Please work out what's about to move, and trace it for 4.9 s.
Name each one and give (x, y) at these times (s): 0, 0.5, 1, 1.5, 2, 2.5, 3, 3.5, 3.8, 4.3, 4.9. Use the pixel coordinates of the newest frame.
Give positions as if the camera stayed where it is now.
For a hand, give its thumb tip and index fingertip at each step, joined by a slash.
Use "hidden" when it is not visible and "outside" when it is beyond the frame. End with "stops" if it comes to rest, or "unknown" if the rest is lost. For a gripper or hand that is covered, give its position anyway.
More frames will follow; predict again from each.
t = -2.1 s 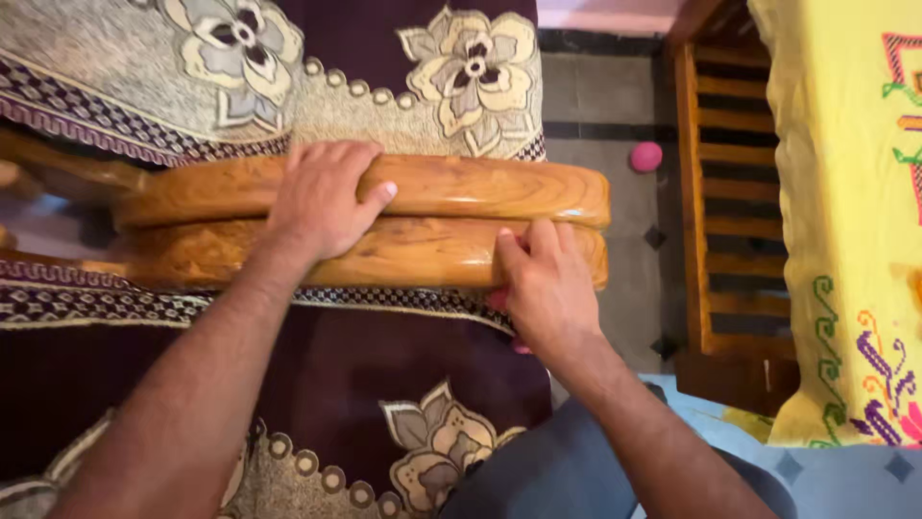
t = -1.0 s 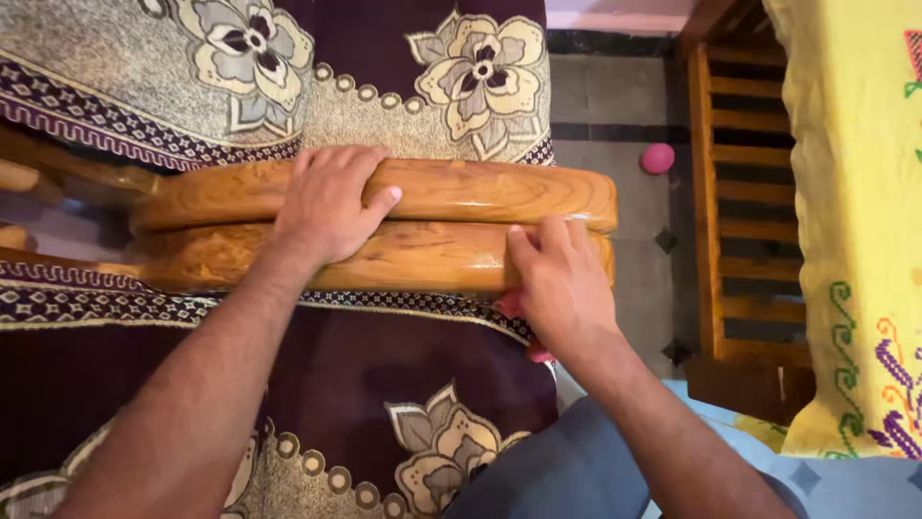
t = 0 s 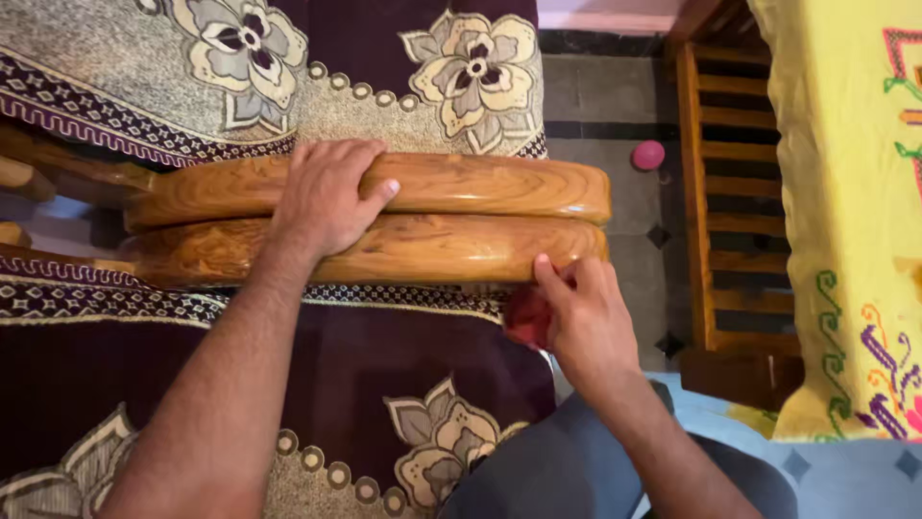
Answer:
red cleaning cloth: (529, 314) (559, 283) (518, 249) (518, 249) (512, 257) (592, 262) (562, 270) (563, 253) (575, 264) (577, 266) (575, 257)
right hand: (547, 311)/(543, 262) (589, 215)/(581, 201) (447, 383)/(442, 359) (473, 377)/(455, 330) (503, 262)/(507, 220) (572, 265)/(586, 234) (550, 228)/(556, 214) (549, 247)/(563, 234) (557, 252)/(572, 242) (559, 250)/(576, 244) (556, 244)/(570, 239)

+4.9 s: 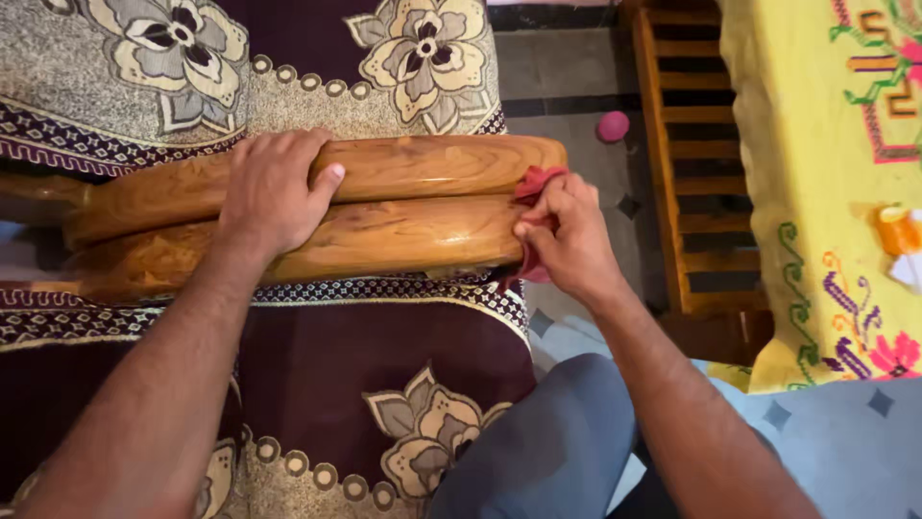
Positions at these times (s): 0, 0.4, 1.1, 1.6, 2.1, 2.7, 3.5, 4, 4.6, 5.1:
red cleaning cloth: (534, 231) (530, 214) (531, 217) (535, 231) (525, 249) (534, 242) (524, 244) (529, 250) (521, 263) (555, 271)
right hand: (517, 220)/(530, 213) (510, 218)/(525, 216) (509, 223)/(525, 216) (513, 198)/(527, 193) (503, 202)/(518, 197) (513, 208)/(527, 199) (521, 204)/(536, 200) (522, 200)/(537, 197) (514, 201)/(527, 196) (582, 246)/(587, 250)

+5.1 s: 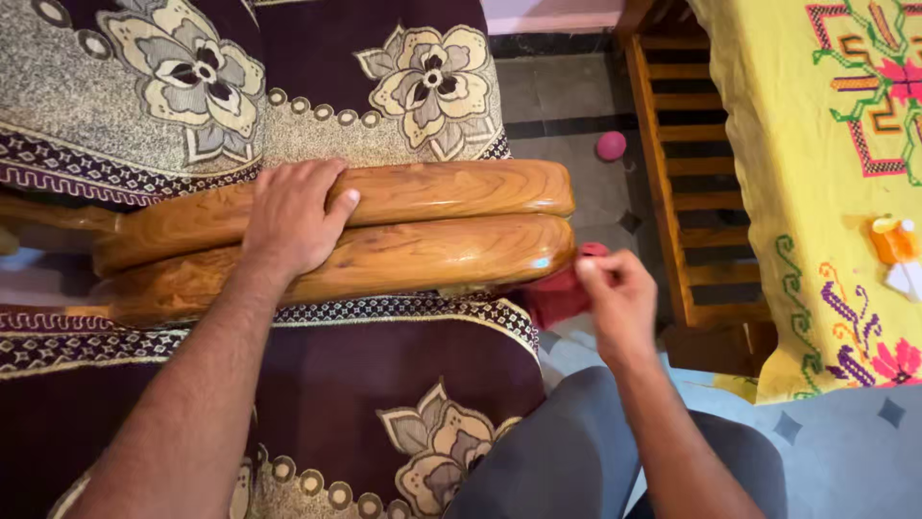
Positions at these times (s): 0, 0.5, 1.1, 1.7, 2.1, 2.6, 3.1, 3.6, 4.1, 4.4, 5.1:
red cleaning cloth: (559, 288) (576, 289) (612, 300) (561, 354) (576, 235) (510, 268) (529, 190) (515, 228) (506, 221) (514, 214) (486, 208)
left hand: (356, 193)/(343, 162) (353, 192)/(342, 160) (352, 188)/(339, 163) (514, 342)/(530, 328) (519, 140)/(513, 133) (475, 346)/(467, 296) (476, 149)/(473, 135) (511, 241)/(504, 201) (576, 250)/(574, 211) (584, 220)/(567, 177) (490, 248)/(482, 192)
right hand: (585, 264)/(589, 268) (669, 272)/(627, 246) (634, 298)/(647, 297) (570, 375)/(591, 349) (686, 224)/(696, 206) (551, 327)/(543, 304) (600, 187)/(593, 171) (551, 325)/(539, 300) (596, 259)/(595, 249) (618, 267)/(612, 261) (498, 235)/(496, 196)

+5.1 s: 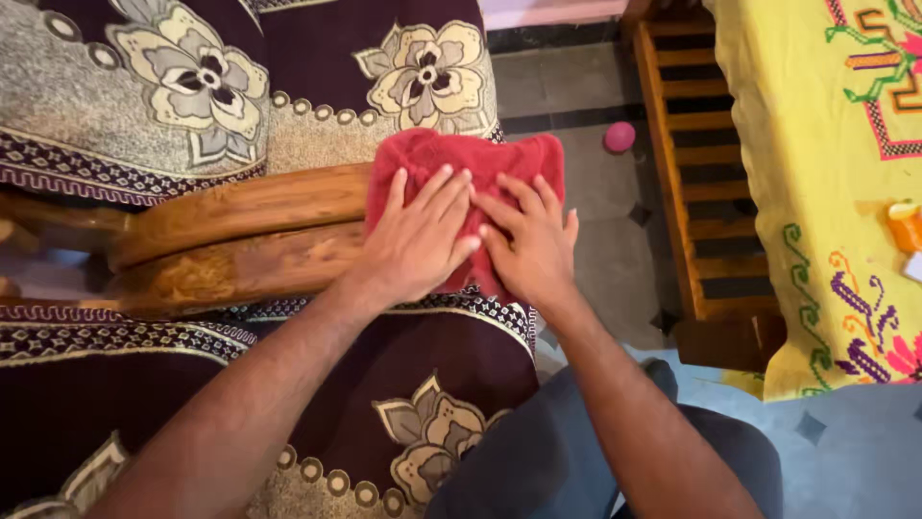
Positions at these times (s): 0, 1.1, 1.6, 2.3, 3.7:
red cleaning cloth: (467, 205) (427, 220) (438, 211) (464, 213) (482, 211)
left hand: (471, 245)/(463, 189) (435, 292)/(406, 197) (478, 262)/(431, 161) (486, 258)/(476, 195) (471, 237)/(496, 173)
right hand: (480, 231)/(476, 193) (418, 256)/(418, 196) (426, 182)/(432, 168) (480, 187)/(480, 151) (503, 245)/(505, 195)

